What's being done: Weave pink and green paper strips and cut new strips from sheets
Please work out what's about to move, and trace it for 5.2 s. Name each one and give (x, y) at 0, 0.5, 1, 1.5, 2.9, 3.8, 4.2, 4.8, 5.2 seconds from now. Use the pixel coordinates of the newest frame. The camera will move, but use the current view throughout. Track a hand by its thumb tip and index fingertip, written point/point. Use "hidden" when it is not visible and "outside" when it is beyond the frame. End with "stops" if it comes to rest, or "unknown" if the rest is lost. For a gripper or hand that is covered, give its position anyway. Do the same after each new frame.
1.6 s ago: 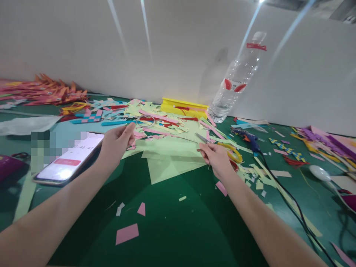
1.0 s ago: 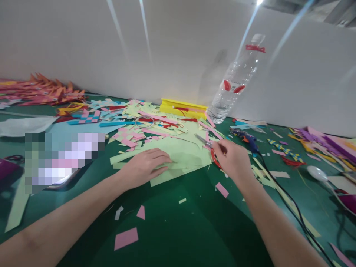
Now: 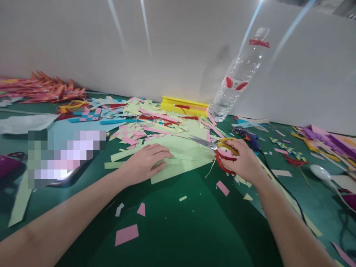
scissors with red and yellow handles: (219, 149) (212, 165) (208, 166) (209, 168) hidden (208, 168) (204, 168) (200, 170) (202, 170)
light green paper strips: (178, 158) (177, 162) (178, 162) (178, 164) stops
left hand: (166, 163)/(173, 158) (167, 167)/(177, 162) (168, 168)/(179, 162) (169, 169)/(180, 163) (168, 174)/(180, 163) (158, 163)/(180, 166) (159, 164)/(180, 166) (157, 164)/(181, 165) (156, 164)/(180, 165)
right hand: (219, 157)/(221, 145) (216, 173)/(211, 157) (212, 174)/(207, 157) (215, 176)/(209, 158) unknown

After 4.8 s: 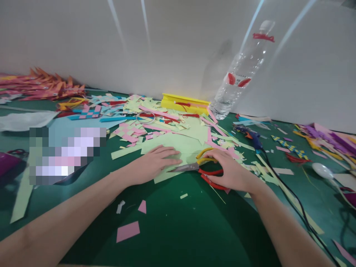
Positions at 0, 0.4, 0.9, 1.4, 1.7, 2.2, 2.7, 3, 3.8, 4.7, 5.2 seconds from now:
scissors with red and yellow handles: (201, 168) (203, 168) (208, 166) (206, 166) (205, 167) (204, 169) (201, 172) (203, 171) (209, 170) stops
left hand: (158, 161)/(182, 163) (156, 162)/(181, 163) (169, 164)/(180, 162) (168, 165)/(179, 163) (168, 165)/(182, 167) (164, 163)/(181, 167) (161, 163)/(181, 167) (167, 161)/(182, 160) (168, 158)/(174, 153) stops
right hand: (205, 175)/(203, 160) (208, 175)/(205, 160) (213, 173)/(208, 159) (210, 174)/(207, 159) (210, 175)/(206, 160) (210, 176)/(204, 161) (207, 179)/(200, 165) (210, 178)/(204, 165) (216, 178)/(209, 163) stops

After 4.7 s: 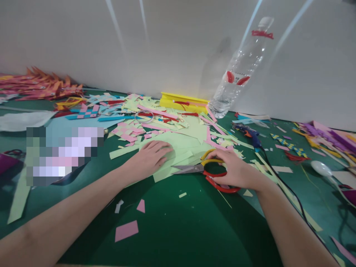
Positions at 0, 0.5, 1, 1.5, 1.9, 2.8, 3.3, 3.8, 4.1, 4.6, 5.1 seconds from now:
scissors with red and yellow handles: (206, 169) (207, 169) (206, 168) (208, 168) (208, 167) (210, 167) (210, 166) (205, 168) (206, 167) (212, 166) (213, 165)
left hand: (166, 157)/(173, 153) (166, 157)/(173, 153) (167, 157)/(173, 153) (166, 158)/(172, 153) (166, 157)/(173, 153) (165, 157)/(173, 153) (172, 164)/(176, 154) (171, 164)/(175, 160) (172, 164)/(174, 163) (173, 171)/(178, 161) (172, 171)/(174, 166)
right hand: (213, 177)/(206, 162) (213, 177)/(207, 161) (212, 176)/(207, 161) (213, 176)/(208, 161) (214, 176)/(208, 161) (214, 175)/(209, 160) (215, 175)/(210, 159) (211, 177)/(205, 161) (212, 176)/(206, 160) (216, 174)/(211, 157) (217, 174)/(212, 157)

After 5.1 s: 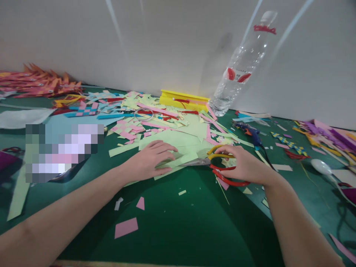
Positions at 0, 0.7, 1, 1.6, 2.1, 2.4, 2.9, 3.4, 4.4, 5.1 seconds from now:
scissors with red and yellow handles: (213, 163) (220, 162) (222, 162) (210, 164) (205, 166) (206, 166) (206, 166) (204, 165) (201, 166) (198, 169)
light green paper strips: (175, 162) (175, 161) (176, 161) (174, 161) (174, 163) (174, 164) (175, 166) (174, 167) (171, 168) (170, 169)
left hand: (172, 168)/(174, 164) (170, 166)/(171, 162) (170, 167)/(172, 162) (171, 161)/(175, 160) (172, 163)/(178, 160) (168, 167)/(178, 161) (173, 164)/(183, 161) (170, 164)/(181, 164) stops
right hand: (217, 171)/(212, 155) (225, 169)/(218, 155) (227, 170)/(220, 155) (215, 172)/(210, 156) (212, 174)/(206, 160) (214, 173)/(206, 159) (214, 173)/(206, 159) (211, 173)/(204, 157) (208, 174)/(202, 159) (203, 176)/(198, 164)

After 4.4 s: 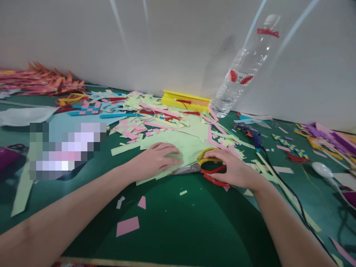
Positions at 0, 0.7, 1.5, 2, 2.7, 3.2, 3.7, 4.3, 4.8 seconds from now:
scissors with red and yellow handles: (202, 167) (199, 169) (194, 172) (191, 173) (188, 174) (187, 178) (206, 170) (209, 172) (208, 172)
left hand: (171, 162)/(181, 165) (171, 163)/(182, 164) (172, 163)/(181, 164) (172, 164)/(182, 164) (173, 165)/(182, 164) (171, 163)/(182, 164) (170, 159)/(175, 157) (169, 164)/(179, 160) (166, 170)/(176, 158)
right hand: (209, 175)/(204, 160) (204, 176)/(200, 164) (198, 180)/(195, 167) (197, 181)/(193, 168) (193, 182)/(191, 170) (193, 186)/(190, 172) (211, 179)/(205, 164) (215, 180)/(208, 165) (215, 180)/(207, 165)

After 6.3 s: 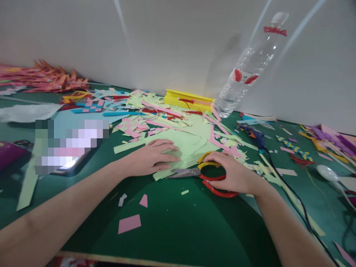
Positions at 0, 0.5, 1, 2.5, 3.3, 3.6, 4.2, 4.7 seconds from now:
scissors with red and yellow handles: (203, 173) (199, 173) (196, 173) (209, 163) (225, 146) (226, 146) (231, 147) (231, 147)
light green paper strips: (180, 165) (179, 165) (177, 166) (175, 161) (184, 152) (184, 152) (185, 164) (173, 194)
left hand: (170, 165)/(180, 163) (169, 164)/(181, 162) (169, 165)/(180, 163) (166, 155)/(173, 149) (167, 159)/(172, 156) (166, 155)/(171, 156) (170, 161)/(178, 159) (163, 144)/(165, 145)
right hand: (210, 182)/(202, 167) (204, 181)/(198, 164) (201, 182)/(195, 166) (213, 170)/(207, 153) (225, 148)/(232, 140) (227, 146)/(230, 138) (204, 166)/(199, 161) (201, 183)/(197, 181)

